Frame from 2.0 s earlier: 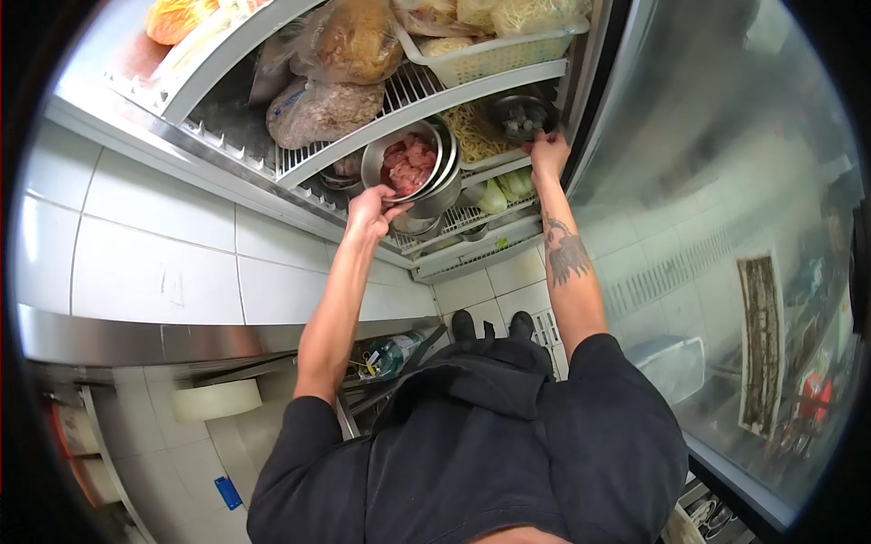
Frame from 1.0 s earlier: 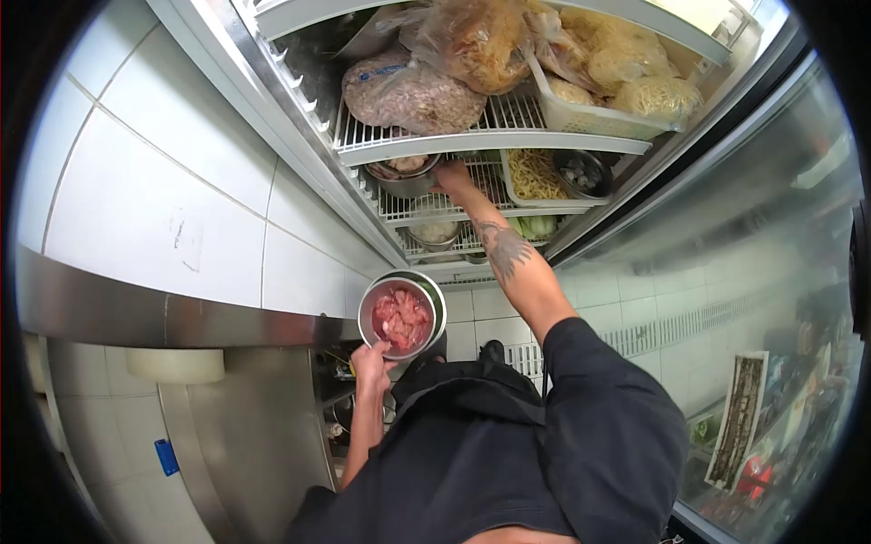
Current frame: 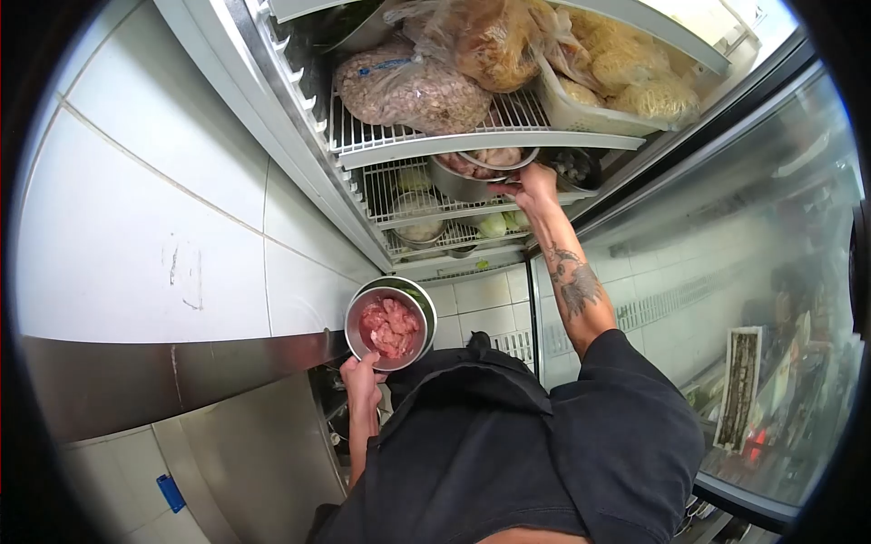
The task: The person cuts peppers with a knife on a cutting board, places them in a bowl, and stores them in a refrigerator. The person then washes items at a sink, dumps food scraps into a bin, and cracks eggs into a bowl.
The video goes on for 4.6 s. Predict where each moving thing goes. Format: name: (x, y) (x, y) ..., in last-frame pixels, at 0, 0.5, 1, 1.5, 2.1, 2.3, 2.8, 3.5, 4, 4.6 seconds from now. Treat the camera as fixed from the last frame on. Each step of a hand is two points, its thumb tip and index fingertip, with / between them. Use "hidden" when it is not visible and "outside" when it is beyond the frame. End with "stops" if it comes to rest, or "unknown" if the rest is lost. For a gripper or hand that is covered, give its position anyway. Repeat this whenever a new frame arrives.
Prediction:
stacked steel pot and bowl of red meat: (391, 325) (396, 273) (399, 169) (402, 163) (398, 173) stops
small steel bowl of shrimp: (577, 166) hidden hidden hidden (583, 204) (513, 211) (462, 175) stops
stacked steel pot and bowl of pale meat: (479, 169) (543, 157) stops
glass refrigerator door: (714, 299) (714, 299) (714, 299) (714, 299) (714, 299) (714, 299) (714, 299) (652, 324) (697, 316) (559, 413)
left hand: (376, 353)/(374, 347) (379, 305)/(378, 297) (386, 179)/(389, 180) (381, 171)/(388, 174) (409, 298)/(418, 301) (409, 303)/(416, 306) (407, 319)/(410, 321) (566, 499)/(576, 488) outside/(356, 542) outside
right hand: (516, 155)/(507, 156) (557, 134)/(552, 135) (554, 145)/(550, 141) (552, 148)/(549, 146) (573, 225)/(589, 230) (513, 242)/(531, 241) (481, 278)/(491, 261) (626, 420)/(620, 417) (606, 421)/(603, 411) (515, 420)/(512, 416)

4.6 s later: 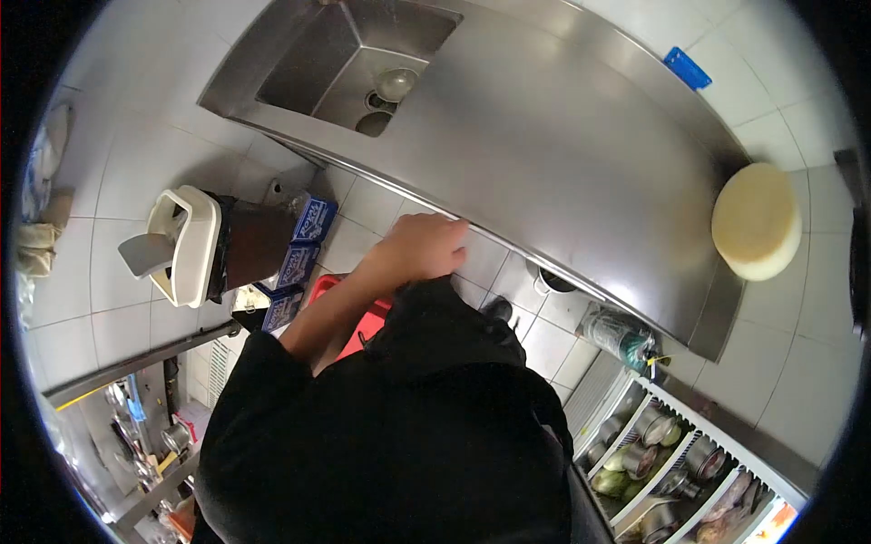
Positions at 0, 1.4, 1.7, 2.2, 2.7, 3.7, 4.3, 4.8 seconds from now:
shallow steel bowl: (396, 84) (396, 84) (400, 84) (415, 66) (419, 81) stops
left hand: (463, 252)/(449, 237) (345, 52)/(349, 56) (389, 83)/(389, 85) (405, 64)/(405, 62) (360, 81)/(360, 80) (346, 102)/(347, 101) (311, 46)/(313, 46) (238, 172)/(240, 173)
right hand: (563, 460)/(558, 453) (389, 0)/outside (404, 69)/(415, 70) (395, 77)/(394, 72) (374, 93)/(371, 86) (381, 115)/(383, 113) (368, 99)/(367, 99) (189, 109)/(187, 98)

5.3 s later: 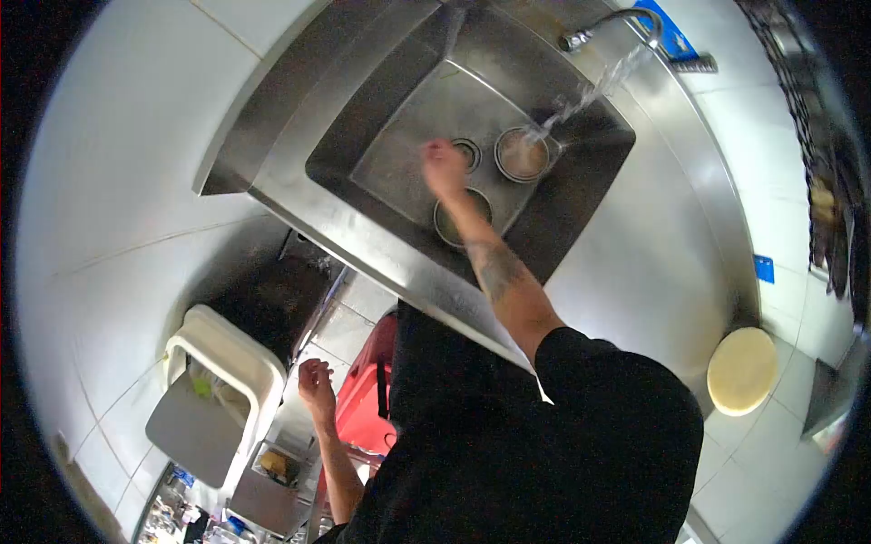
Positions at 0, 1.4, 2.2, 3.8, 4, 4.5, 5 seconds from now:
left hand: (321, 366)/(319, 363) (342, 371)/(340, 371) (348, 366)/(346, 361) (577, 46)/(577, 36) (580, 50)/(579, 33) (651, 333)/(661, 326) (638, 448)/(640, 449)
right hand: (425, 152)/(425, 149) (464, 151)/(466, 148) (319, 274)/(313, 268) (578, 362)/(576, 355) (545, 408)/(543, 404) (559, 432)/(559, 425) (485, 464)/(485, 461)

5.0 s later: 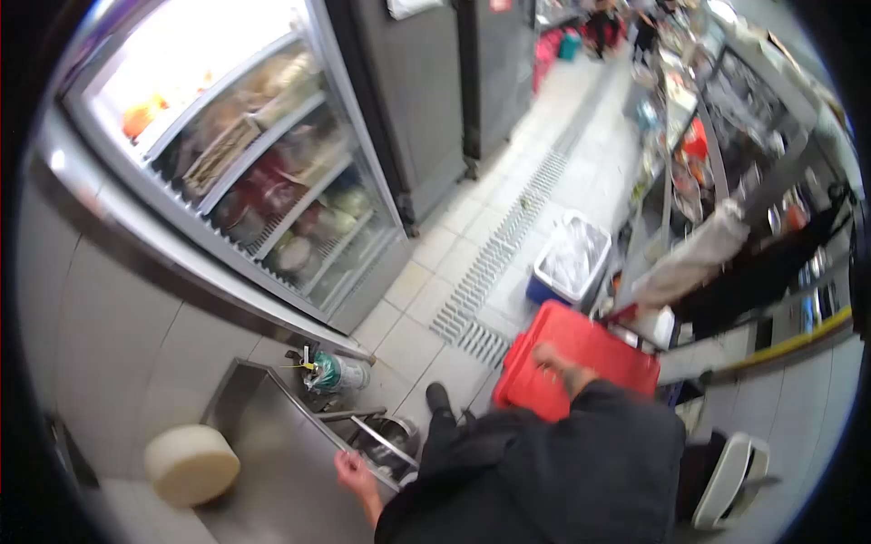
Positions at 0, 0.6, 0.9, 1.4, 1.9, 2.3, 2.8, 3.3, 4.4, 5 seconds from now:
left hand: (352, 458)/(345, 451) (380, 273)/(381, 270) (396, 251)/(396, 255) (450, 163)/(450, 164) (530, 81)/(529, 82) (539, 78)/(539, 79) (557, 76)/(556, 78) (572, 61)/(572, 62) (580, 57)/(579, 57) (588, 50)/(587, 52)
right hand: (532, 358)/(531, 360) (514, 370)/(510, 372) (553, 255)/(551, 259) (577, 194)/(574, 196) (574, 171)/(572, 173) (628, 109)/(627, 111) (603, 126)/(601, 126) (629, 85)/(628, 87) (663, 106)/(665, 110) (651, 51)/(652, 53)

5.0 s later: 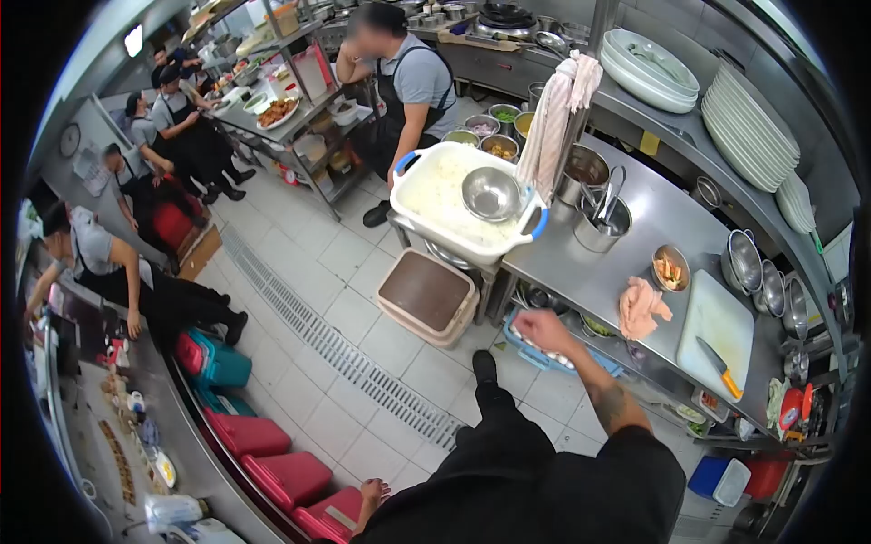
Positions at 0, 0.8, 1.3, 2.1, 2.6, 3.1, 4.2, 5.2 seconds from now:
steel pot of beaten egg: hidden (538, 131) (529, 106) (449, 323) (605, 286) (610, 276) stops
gray lined trash bin: (449, 329) (449, 329) (449, 329) (449, 329) (449, 329) (449, 329) (449, 313) (439, 310)
left hand: (380, 479)/(381, 479) (397, 437)/(400, 439) (381, 409)/(381, 412) (345, 471)/(348, 472) (349, 440)/(351, 441) (391, 446)/(392, 447) (396, 284)/(392, 284) (400, 284)/(395, 285)
right hand: (518, 326)/(519, 324) (534, 117)/(535, 123) (533, 121)/(534, 123) (489, 344)/(485, 340) (620, 311)/(618, 310) (570, 347)/(568, 344) (451, 307)/(466, 305) (435, 309)/(447, 300)

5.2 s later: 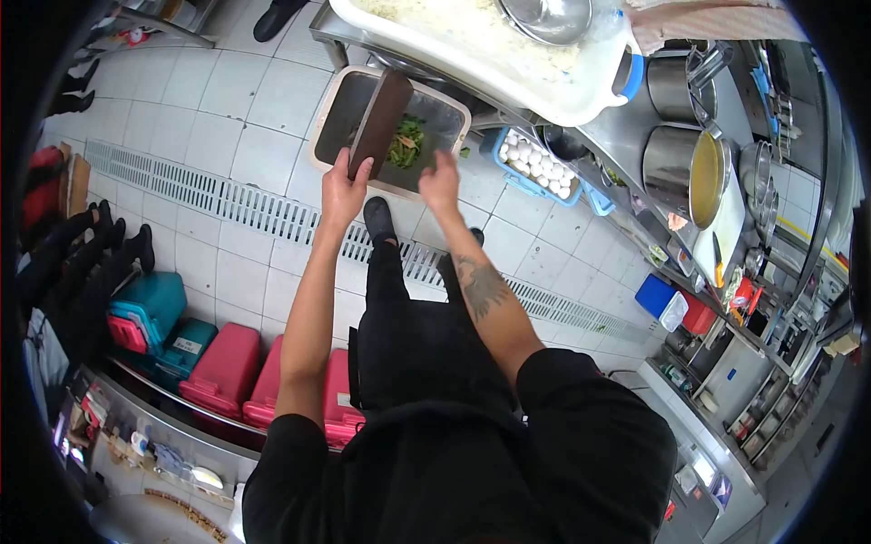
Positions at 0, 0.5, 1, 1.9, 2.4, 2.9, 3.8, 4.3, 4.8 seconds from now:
beige bin lid with brown swing flap: (389, 133) (388, 133) (393, 131) (388, 133) (471, 227) (593, 288) (563, 268) (596, 265) (596, 265)
white egg: hidden hidden hidden hidden hidden hidden hidden (556, 180) (573, 235)
left hand: (370, 159)/(359, 159) (369, 158)/(358, 157) (374, 158)/(363, 157) (364, 160)/(355, 160) (435, 297)/(424, 287) (596, 323)/(593, 317) (532, 179)/(528, 181) (529, 179)/(523, 174) (535, 169)/(547, 156)
right hand: (423, 170)/(436, 149) (431, 154)/(435, 143) (436, 160)/(444, 157) (431, 165)/(438, 167) (495, 256)/(496, 247) (590, 316)/(582, 315) (552, 285)/(546, 286) (551, 185)/(550, 181) (576, 234)/(574, 225)

